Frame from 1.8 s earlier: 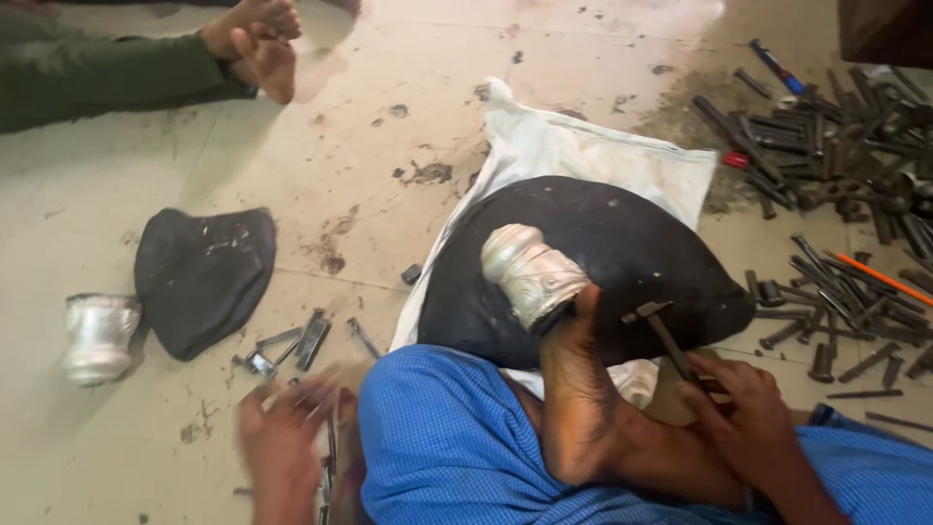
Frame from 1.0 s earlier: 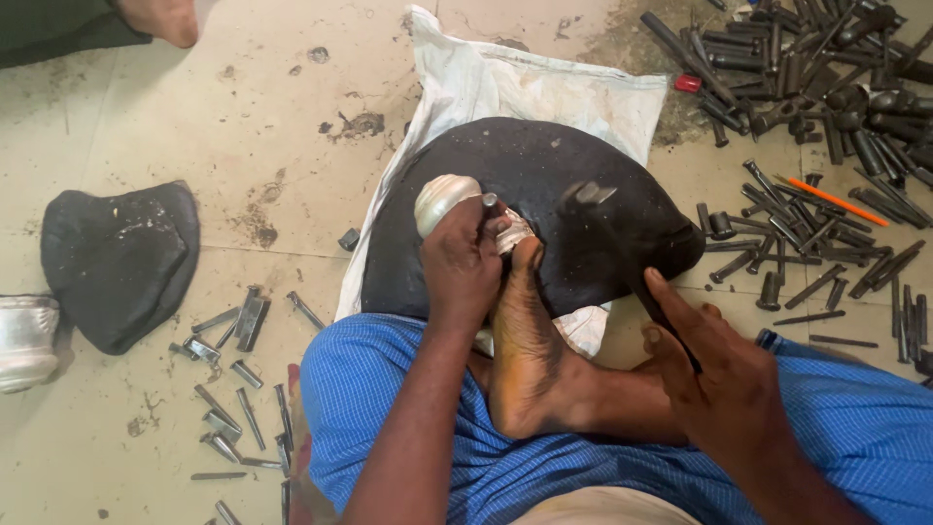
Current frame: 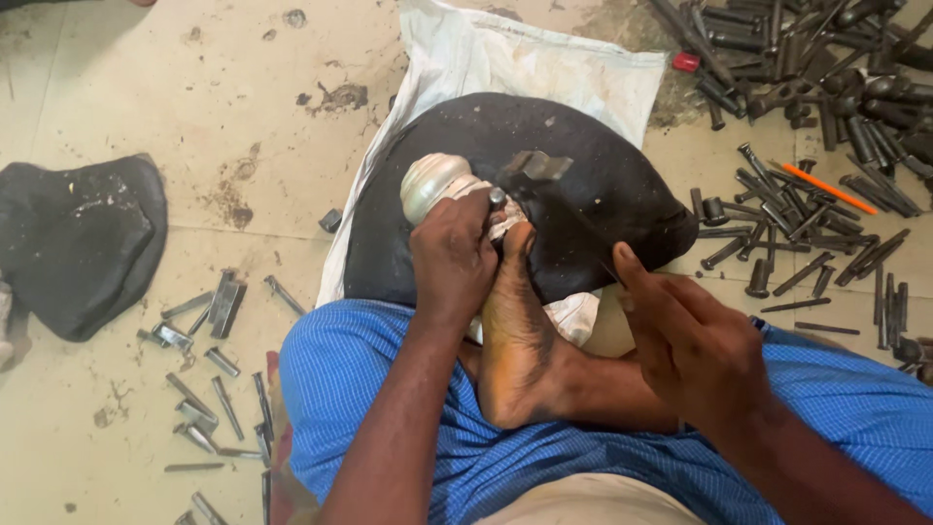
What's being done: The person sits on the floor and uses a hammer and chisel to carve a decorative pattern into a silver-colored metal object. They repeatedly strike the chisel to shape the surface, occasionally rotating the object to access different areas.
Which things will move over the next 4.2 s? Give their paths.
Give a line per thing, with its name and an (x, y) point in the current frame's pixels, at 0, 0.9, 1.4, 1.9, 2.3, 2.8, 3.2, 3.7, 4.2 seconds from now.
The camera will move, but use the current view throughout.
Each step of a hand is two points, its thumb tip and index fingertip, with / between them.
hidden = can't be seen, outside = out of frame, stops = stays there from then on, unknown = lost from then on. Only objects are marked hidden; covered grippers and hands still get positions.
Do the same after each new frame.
black-handled hammer: (598, 238) (584, 240) (590, 242) (596, 247) (586, 245) (589, 245) (678, 249) (641, 229) (591, 236)
small steel chisel: (494, 204) (494, 207) (493, 210) (491, 214) (490, 215) (488, 217) (463, 209) (492, 210) (495, 209)
left hand: (485, 222)/(493, 198) (488, 227)/(495, 197) (485, 229)/(495, 197) (485, 230)/(494, 196) (483, 229)/(494, 200) (477, 236)/(491, 201) (472, 207)/(472, 203) (482, 222)/(491, 199) (489, 225)/(494, 201)
right hand: (633, 300)/(621, 246) (629, 307)/(616, 254) (636, 305)/(620, 256) (633, 303)/(621, 254) (635, 306)/(622, 256) (636, 309)/(622, 268) (674, 288)/(693, 234) (664, 278)/(651, 234) (643, 289)/(619, 245)

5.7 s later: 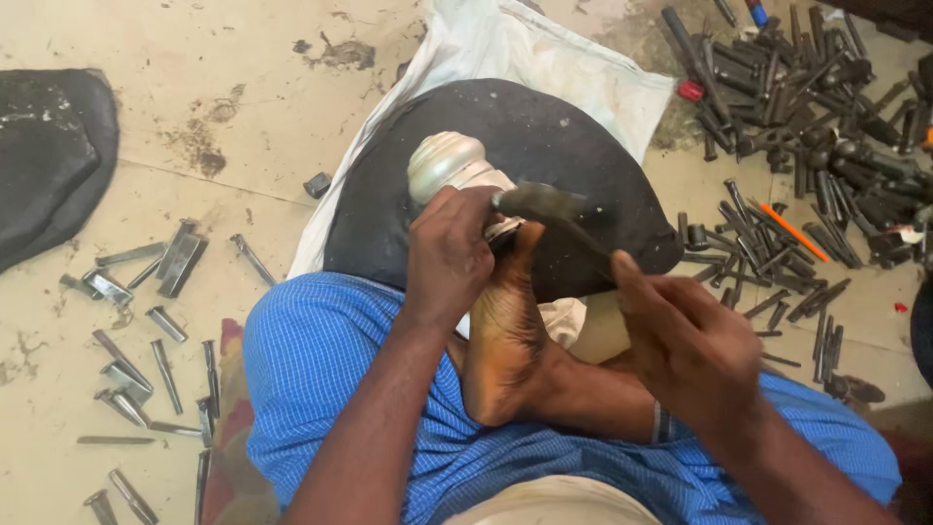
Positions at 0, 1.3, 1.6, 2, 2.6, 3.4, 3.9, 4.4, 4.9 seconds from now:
black-handled hammer: (602, 255) (632, 264) (668, 225) (651, 250) (632, 259) (632, 266) (616, 261) (601, 252) (591, 244)
small steel chisel: (496, 204) (480, 202) (423, 189) (487, 198) (504, 204) (493, 204) (486, 202) (480, 201) (477, 200)
left hand: (482, 224)/(502, 195) (469, 219)/(482, 195) (449, 194)/(448, 191) (481, 205)/(489, 195) (491, 216)/(501, 199) (477, 225)/(489, 193) (468, 231)/(484, 192) stops
right hand: (629, 301)/(621, 256) (637, 301)/(642, 262) (678, 287)/(698, 236) (657, 302)/(665, 252) (650, 305)/(645, 258) (639, 296)/(625, 255) (628, 294)/(613, 247) (621, 291)/(607, 246) (616, 282)/(601, 234)

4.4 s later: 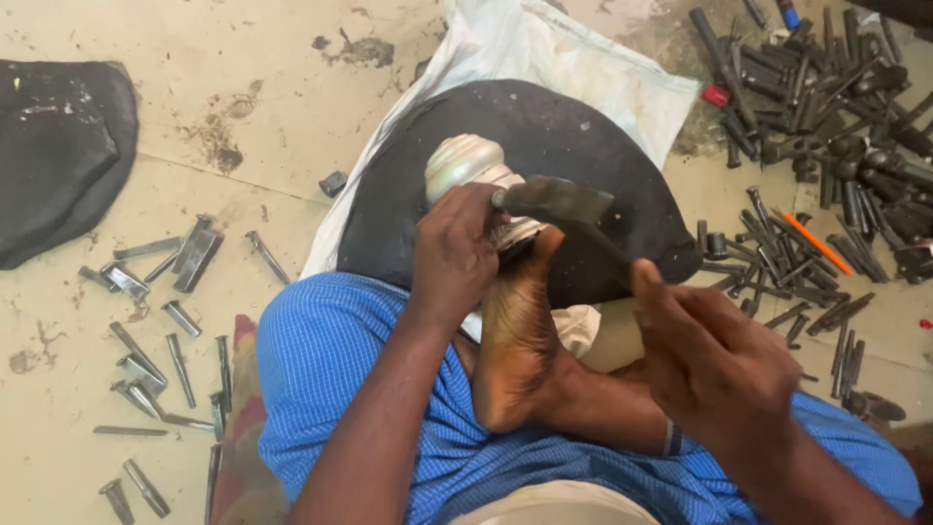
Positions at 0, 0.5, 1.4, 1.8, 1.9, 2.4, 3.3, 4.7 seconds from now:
black-handled hammer: (621, 262) (611, 254) (657, 221) (612, 203) (601, 205) (581, 178) (577, 163) (633, 130)
small steel chisel: (497, 204) (494, 203) (472, 178) (480, 188) (480, 188) (471, 189) (469, 183) (513, 165)
left hand: (476, 227)/(499, 194) (480, 228)/(498, 193) (493, 187)/(486, 185) (471, 210)/(492, 190) (475, 207)/(493, 189) (486, 195)/(485, 196) (481, 194)/(483, 191) (509, 170)/(517, 171)
right hand: (640, 302)/(629, 257) (635, 293)/(623, 245) (685, 304)/(694, 220) (655, 286)/(634, 209) (650, 288)/(619, 204) (631, 259)/(585, 177) (626, 247)/(588, 172) (654, 201)/(652, 136)

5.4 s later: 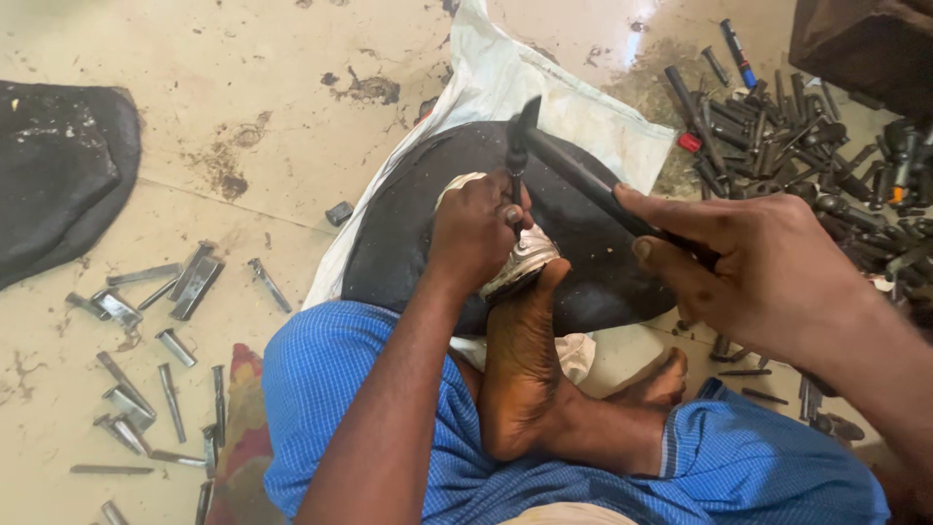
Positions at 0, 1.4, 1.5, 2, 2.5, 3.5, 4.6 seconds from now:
black-handled hammer: (605, 194) (627, 163) (622, 163) (637, 161) (655, 175) (633, 263) (637, 234)
small steel chisel: (516, 197) (512, 201) (514, 202) (512, 203) (463, 206) (502, 200) (507, 201)
left hand: (518, 205)/(523, 203) (512, 208)/(517, 208) (514, 207)/(517, 206) (517, 209)/(515, 205) (479, 213)/(479, 214) (501, 213)/(500, 207) (509, 217)/(507, 209)
right hand: (657, 253)/(649, 208) (663, 226)/(650, 178) (667, 223)/(648, 165) (663, 226)/(647, 186) (684, 240)/(667, 186) (636, 318)/(642, 262) (657, 286)/(657, 232)

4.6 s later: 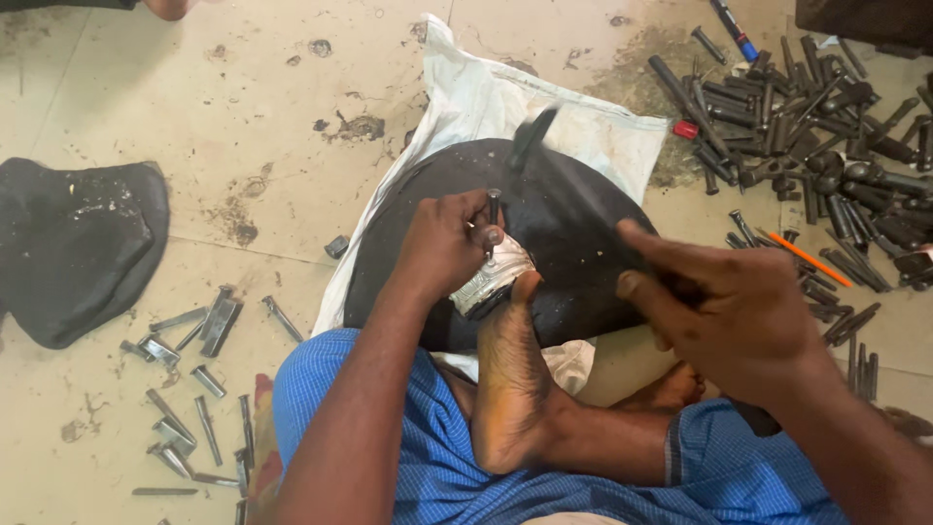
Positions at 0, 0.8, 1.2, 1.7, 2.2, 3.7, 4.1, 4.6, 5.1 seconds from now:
black-handled hammer: (612, 236) (606, 206) (599, 201) (694, 218) (636, 341) (588, 332) (588, 330) (591, 325) (597, 321)
small steel chisel: (493, 216) (491, 216) (490, 213) (388, 223) (489, 224) (491, 243) stops
left hand: (496, 231)/(493, 224) (500, 226)/(491, 218) (501, 226)/(486, 218) (414, 225)/(414, 220) (490, 235)/(486, 224) (478, 261)/(486, 248) (487, 252)/(488, 240) (480, 256)/(492, 235) (479, 252)/(484, 242)
right hand: (638, 287)/(633, 232) (631, 265)/(631, 213) (639, 259)/(632, 207) (687, 284)/(703, 215) (626, 387)/(648, 333) (585, 379)/(596, 335) (586, 377)/(598, 333) (588, 374)/(602, 328) (587, 370)/(607, 323)

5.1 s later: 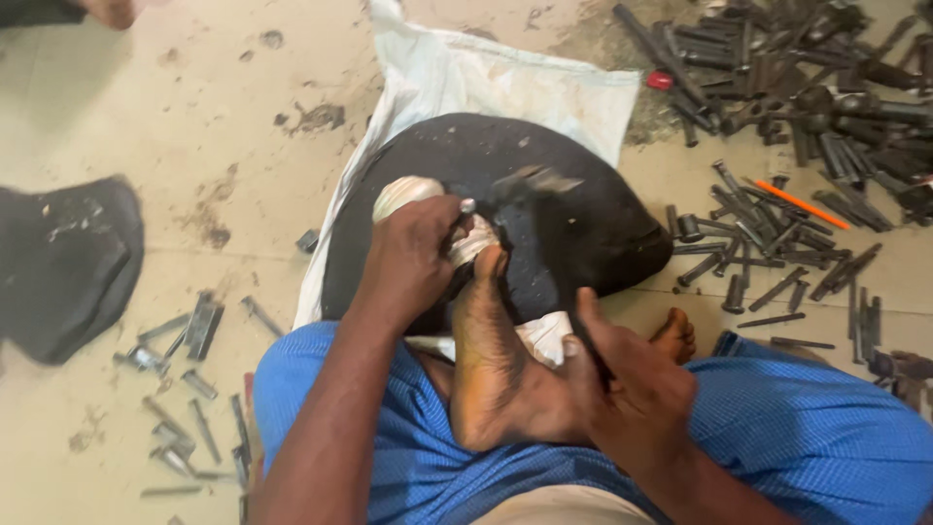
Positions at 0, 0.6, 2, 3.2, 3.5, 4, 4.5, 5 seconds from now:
black-handled hammer: (569, 292) (547, 286) (600, 222) (632, 286) (604, 296) (588, 302) (526, 268) (453, 261)
small steel chisel: (464, 216) (464, 211) (468, 198) (489, 200) (469, 214) (476, 220) (407, 144) (369, 192)
engraved silver metal vessel: (436, 227) (436, 227) (436, 227) (436, 227) (436, 227) (436, 227) (440, 238) (437, 259)
left hand: (450, 233)/(453, 221) (444, 232)/(460, 205) (470, 212)/(457, 207) (487, 215)/(480, 208) (468, 231)/(463, 217) (470, 234)/(467, 221) (419, 144)/(417, 136) (386, 205)/(379, 206)
right hand: (564, 342)/(576, 293) (560, 336)/(574, 283) (594, 279)/(598, 217) (629, 332)/(648, 277) (604, 349)/(620, 295) (592, 352)/(606, 303) (530, 307)/(538, 278) (457, 293)/(475, 258)

